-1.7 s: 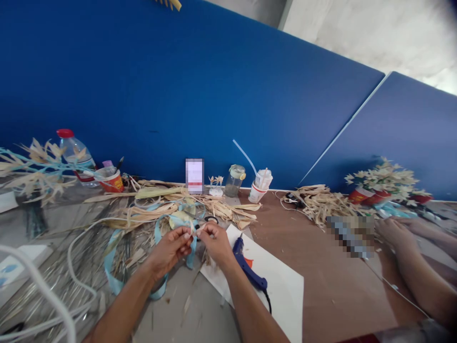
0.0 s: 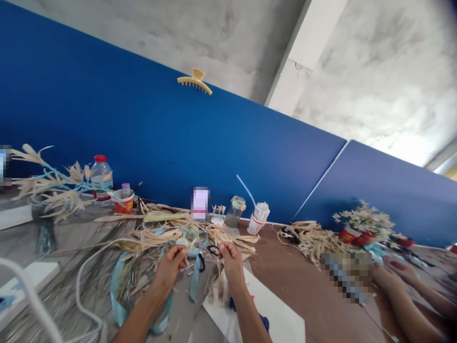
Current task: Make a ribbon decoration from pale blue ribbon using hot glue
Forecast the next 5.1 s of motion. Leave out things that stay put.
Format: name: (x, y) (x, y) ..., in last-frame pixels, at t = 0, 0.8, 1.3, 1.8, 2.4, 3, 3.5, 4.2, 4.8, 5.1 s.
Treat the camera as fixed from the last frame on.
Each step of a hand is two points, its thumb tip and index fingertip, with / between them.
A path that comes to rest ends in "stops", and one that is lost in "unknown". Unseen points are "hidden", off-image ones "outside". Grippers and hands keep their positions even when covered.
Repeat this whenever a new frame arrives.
blue hot glue gun: (257, 316) (237, 293) (242, 291) (232, 267) (215, 268) (199, 270) (201, 270) (203, 269) stops
thin corn husk strip: (218, 253) (217, 271) stops
right hand: (221, 244)/(219, 251) (254, 311)/(248, 287) (253, 305)/(244, 292) (225, 284)/(226, 272) unknown

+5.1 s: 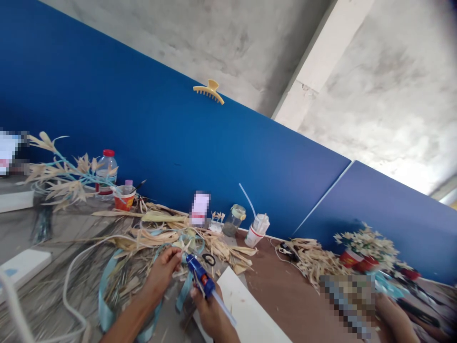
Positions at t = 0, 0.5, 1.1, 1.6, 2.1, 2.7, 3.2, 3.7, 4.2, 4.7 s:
blue hot glue gun: (201, 275) (202, 275) (200, 277) (202, 275) (201, 277) (207, 275) (225, 290) (234, 321) (240, 324) (240, 324)
right hand: (194, 289)/(194, 284) (195, 289)/(195, 284) (194, 291)/(193, 288) (196, 289)/(195, 284) (195, 290)/(194, 287) (200, 286)/(199, 283) (227, 305)/(225, 297) (245, 319)/(239, 299) (188, 267)/(182, 254) (188, 268)/(182, 255)

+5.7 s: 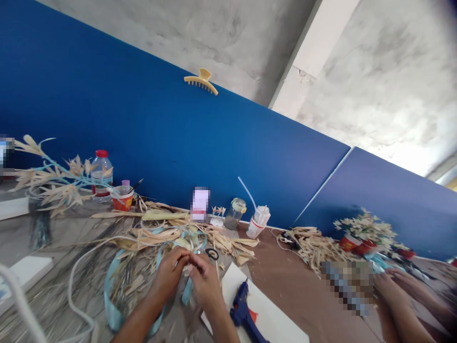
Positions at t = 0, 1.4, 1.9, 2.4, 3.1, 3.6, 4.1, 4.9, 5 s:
small corn husk flower: (191, 254) (198, 257) (198, 259) (196, 258) (185, 253) (179, 247) (177, 245) (184, 250) (185, 251)
thin corn husk strip: hidden hidden hidden hidden (215, 252) (219, 256) (217, 259) (219, 244) (216, 241)
left hand: (189, 256)/(193, 259) (195, 259)/(198, 258) (199, 261)/(197, 269) (197, 261)/(195, 267) (190, 254)/(185, 256) (183, 248)/(177, 249) (182, 246)/(175, 248) (188, 252)/(183, 252) (190, 254)/(185, 254)
right hand: (190, 267)/(184, 257) (203, 253)/(199, 261) (202, 256)/(197, 264) (202, 255)/(202, 264) (217, 253)/(214, 247) (226, 251)/(223, 247) (224, 253)/(221, 255) (219, 247)/(214, 249) (215, 247)/(208, 255)

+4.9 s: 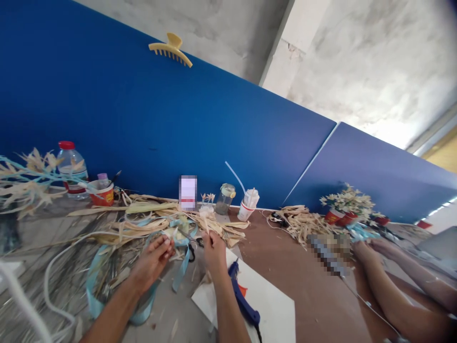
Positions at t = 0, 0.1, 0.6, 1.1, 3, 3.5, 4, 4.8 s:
small corn husk flower: (169, 239) (171, 240) (174, 241) (183, 246) (170, 238) (162, 229) stops
thin corn husk strip: (207, 230) (203, 228) (188, 239) (194, 241) (205, 247) (206, 243) (207, 238) (207, 238)
left hand: (173, 240)/(169, 241) (175, 242)/(171, 243) (179, 243)/(177, 248) (186, 248)/(182, 256) (174, 238)/(171, 240) (164, 234)/(161, 232) stops
right hand: (207, 233)/(202, 235) (202, 233)/(196, 241) (189, 242)/(182, 251) (189, 239)/(186, 257) (206, 231)/(209, 225) (196, 239)/(191, 234) (187, 262)/(172, 264) (174, 329)/(173, 329)

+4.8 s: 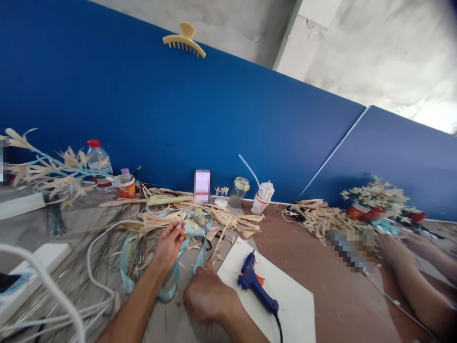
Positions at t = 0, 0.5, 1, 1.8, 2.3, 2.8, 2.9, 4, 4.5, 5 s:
small corn husk flower: (181, 221) (181, 220) (190, 228) (191, 233) (186, 230) (185, 231) (185, 231) (183, 230) (185, 231) (187, 233)
left hand: (186, 226)/(180, 225) (184, 225)/(180, 224) (194, 229)/(193, 229) (203, 236)/(198, 242) (200, 233)/(194, 237) unknown
right hand: (197, 308)/(195, 308) (194, 284)/(190, 283) (205, 233)/(204, 239) (210, 230)/(209, 234) (220, 231)/(220, 228) (220, 228)/(219, 226) (220, 228)/(219, 226) (231, 223)/(229, 232) (229, 224)/(227, 228) (247, 248)/(245, 247)

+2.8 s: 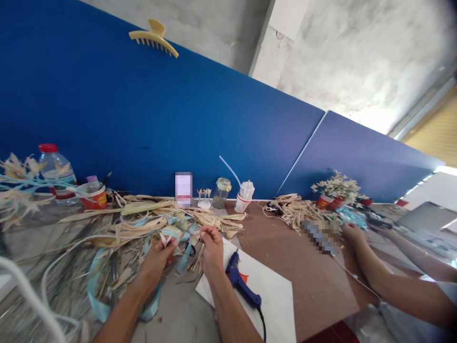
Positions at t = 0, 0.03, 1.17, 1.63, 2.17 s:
right hand: (202, 232)/(201, 230) (202, 232)/(201, 230) (213, 226)/(211, 235) (212, 226)/(210, 231) (230, 249)/(228, 248)

